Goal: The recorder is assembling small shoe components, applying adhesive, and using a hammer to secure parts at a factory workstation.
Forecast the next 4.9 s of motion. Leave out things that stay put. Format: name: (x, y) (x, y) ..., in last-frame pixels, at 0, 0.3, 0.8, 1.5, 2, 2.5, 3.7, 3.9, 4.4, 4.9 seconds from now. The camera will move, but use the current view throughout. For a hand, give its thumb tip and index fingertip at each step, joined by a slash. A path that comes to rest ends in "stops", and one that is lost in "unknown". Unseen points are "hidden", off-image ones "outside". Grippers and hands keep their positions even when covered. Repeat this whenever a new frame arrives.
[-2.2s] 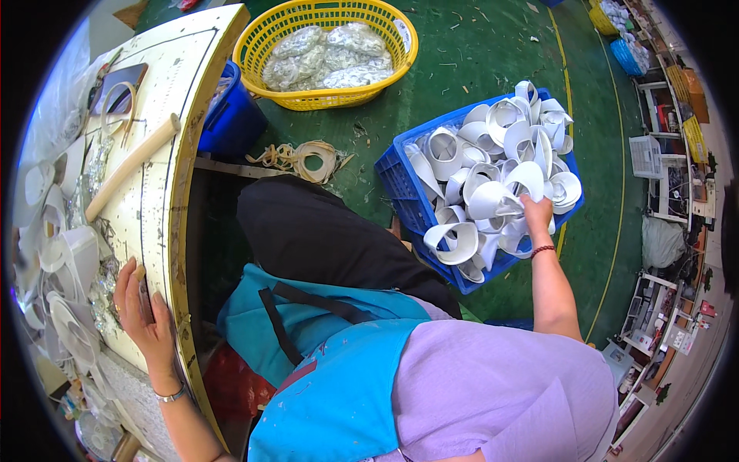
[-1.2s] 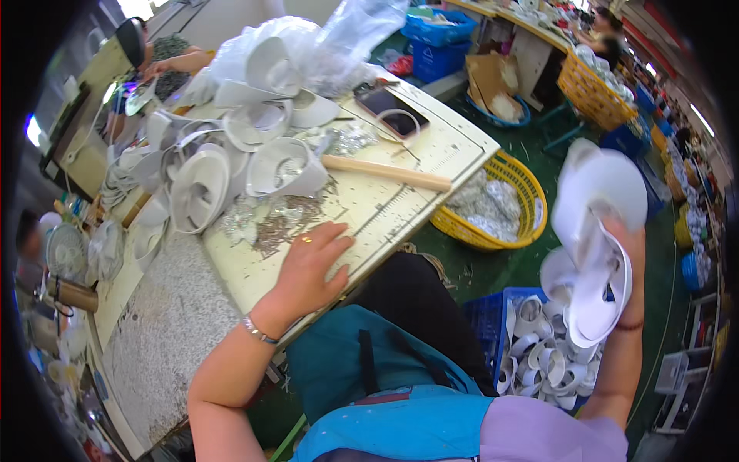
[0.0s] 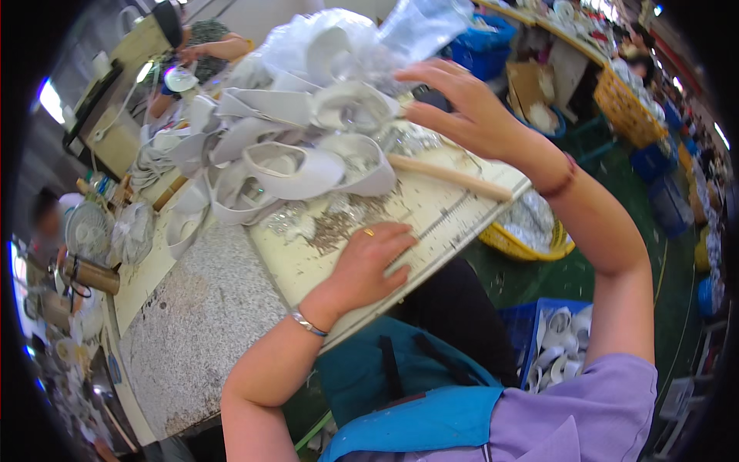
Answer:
bunch of white shoe uppers: hidden hidden hidden hidden hidden hidden (547, 341) (566, 331) (592, 330) (563, 153)
left hand: (396, 269)/(406, 242) (400, 273)/(412, 234) (386, 286)/(406, 241) (376, 279)/(404, 237) (358, 277)/(384, 230) (344, 275)/(376, 226) (379, 275)/(409, 232) (367, 277)/(395, 228) (407, 287)/(428, 243) (390, 283)/(401, 236)
right hand: (406, 117)/(397, 83) (539, 281)/(536, 281) (465, 369)/(473, 363) (461, 392)/(457, 396) (445, 397)/(444, 398) (448, 385)/(443, 391) (530, 357)/(537, 348) (552, 345)/(560, 339) (591, 333)/(594, 331) (565, 170)/(563, 156)

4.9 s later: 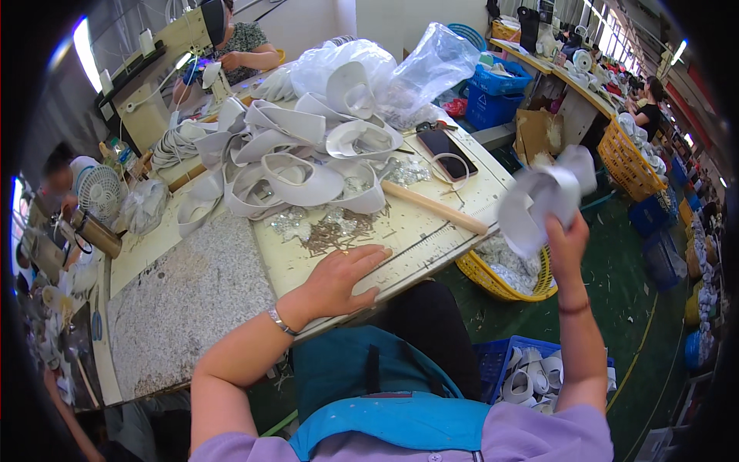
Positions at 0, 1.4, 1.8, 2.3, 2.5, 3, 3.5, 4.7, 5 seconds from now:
bunch of white shoe uppers: (543, 200) (351, 112) stops
white sparkly bow: hidden hidden hidden hidden hidden (317, 223) (311, 251) (306, 266) (302, 265)
small metal pin: hidden hidden hidden hidden hidden hidden hidden (347, 229) (338, 248)
left hand: (370, 295)/(387, 254) (336, 238)/(334, 226) (341, 223)/(340, 198) (352, 230)/(357, 218) (326, 236)/(328, 226) (311, 222)/(319, 219) (309, 250)/(316, 243) (302, 264)/(309, 259) (298, 265)/(304, 259)
right hand: (546, 217)/(547, 204) (358, 238)/(360, 226) (373, 212)/(367, 199) (390, 200)/(393, 200) (352, 242)/(360, 235) (342, 229)/(346, 226) (346, 222)/(351, 222) (347, 227)/(351, 225) (342, 246)/(344, 243)

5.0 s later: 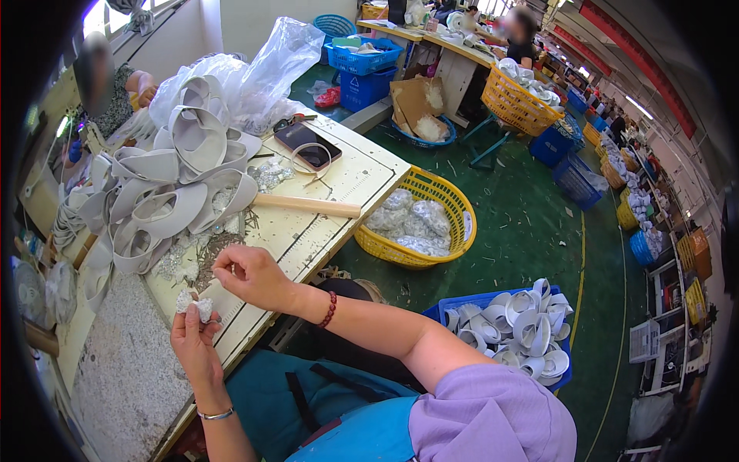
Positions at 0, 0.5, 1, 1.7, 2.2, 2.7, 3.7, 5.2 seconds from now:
white sparkly bow: (194, 305) (214, 307) (220, 308) (218, 312) (224, 315) (226, 317) (227, 324) (232, 319)
small metal pin: (215, 277) (224, 292) (235, 307) (232, 309) (233, 311) hidden hidden hidden
left hand: (190, 306)/(194, 298) (210, 313)/(212, 298) (212, 314)/(222, 304) (210, 318)/(221, 311) (217, 321)/(228, 314) (219, 323)/(230, 317) (221, 332)/(233, 327) (238, 329)/(233, 316)
right hand: (217, 274)/(219, 270) (235, 310)/(235, 307) (237, 308)/(241, 310) (233, 308)/(239, 313) (235, 312)/(241, 316) (235, 313)/(244, 315) (235, 320)/(250, 322) (238, 322)/(249, 319)

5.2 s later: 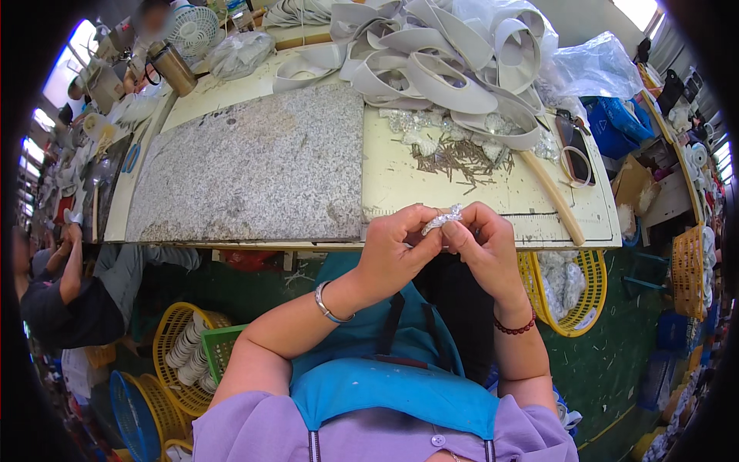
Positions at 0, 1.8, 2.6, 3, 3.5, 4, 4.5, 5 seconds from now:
white sparkly bow: (442, 219) (449, 189) (387, 237) (395, 219) (394, 208) (394, 206) (401, 214) (401, 231)
white shoe upper: (450, 83) (424, 142) (396, 180) (408, 167) (401, 175) (402, 177) (396, 197) (391, 233)
left hand: (442, 233)/(445, 218) (390, 119)/(404, 123) (383, 187)/(379, 159) (386, 201)/(408, 160) (378, 208)/(386, 195) (389, 208)/(389, 194) (385, 208)/(388, 192) (392, 220)/(398, 208)
right hand: (445, 227)/(452, 233) (454, 198)/(464, 180) (400, 244)/(405, 230) (413, 208)/(424, 201) (404, 213)/(413, 202) (409, 209)/(406, 179) (419, 208)/(411, 184) (429, 217)/(418, 202)

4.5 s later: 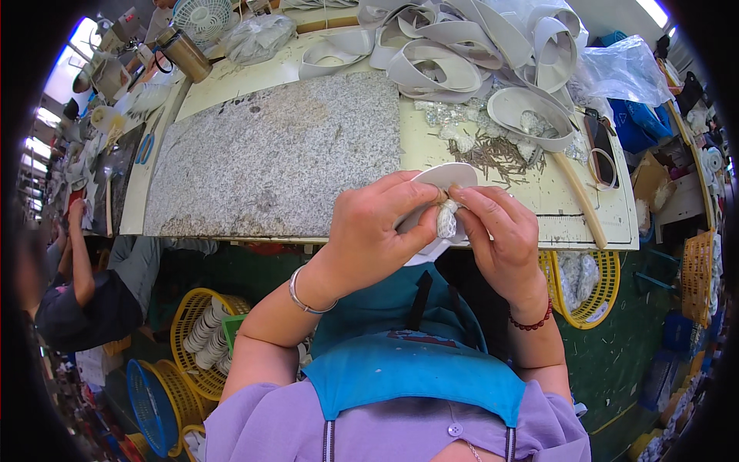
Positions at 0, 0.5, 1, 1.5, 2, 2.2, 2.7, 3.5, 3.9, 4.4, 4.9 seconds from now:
white sparkly bow: (447, 218) (447, 235) (467, 229) (482, 231) (484, 242) (478, 243) (480, 241) (491, 241) hidden hidden hidden
white shoe upper: (443, 202) (438, 237) (451, 227) (465, 230) (465, 225) (468, 227) (470, 226) (497, 214) (507, 211) (514, 214) (507, 207)
left hand: (432, 212)/(435, 196) (440, 225)/(445, 213) (447, 223)/(453, 212) (459, 221)/(461, 200) (454, 223)/(458, 213) (456, 228)/(460, 218) (451, 228)/(460, 225) (468, 250)/(479, 220) (481, 257)/(496, 215) (481, 259)/(496, 209) (478, 250)/(484, 201)
right hand: (463, 212)/(459, 189) (472, 221)/(464, 207) (463, 234)/(471, 211) (474, 230)/(483, 212) (482, 239)/(485, 229) (476, 239)/(479, 230) (481, 235)/(483, 224) (481, 224)/(493, 210) (484, 225)/(504, 211) (490, 222)/(512, 205) (487, 221)/(504, 198)

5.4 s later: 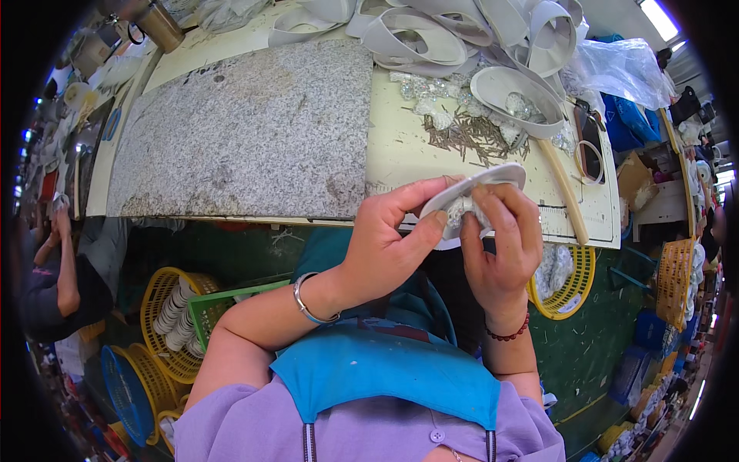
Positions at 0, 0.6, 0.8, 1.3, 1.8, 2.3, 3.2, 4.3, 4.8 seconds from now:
white sparkly bow: (465, 213) (462, 226) (465, 229) (466, 228) (464, 227) (472, 226) (483, 234) (473, 238) (466, 229)
white shoe upper: (473, 194) (470, 208) (476, 205) (469, 209) (468, 206) (470, 210) (476, 216) (469, 227) (458, 235)
left hand: (442, 216)/(455, 182) (443, 224)/(459, 198) (446, 227)/(457, 199) (455, 210)/(466, 204) (454, 210)/(462, 205) (452, 223)/(464, 199) (462, 228)/(476, 205) (458, 232)/(480, 210) (443, 239)/(458, 211)
right hand: (470, 214)/(480, 185) (466, 233)/(471, 214) (467, 232)/(475, 217) (464, 230)/(473, 220) (463, 230)/(470, 220) (470, 228)/(481, 218) (477, 233)/(489, 222) (474, 232)/(494, 226) (475, 232)/(490, 213)

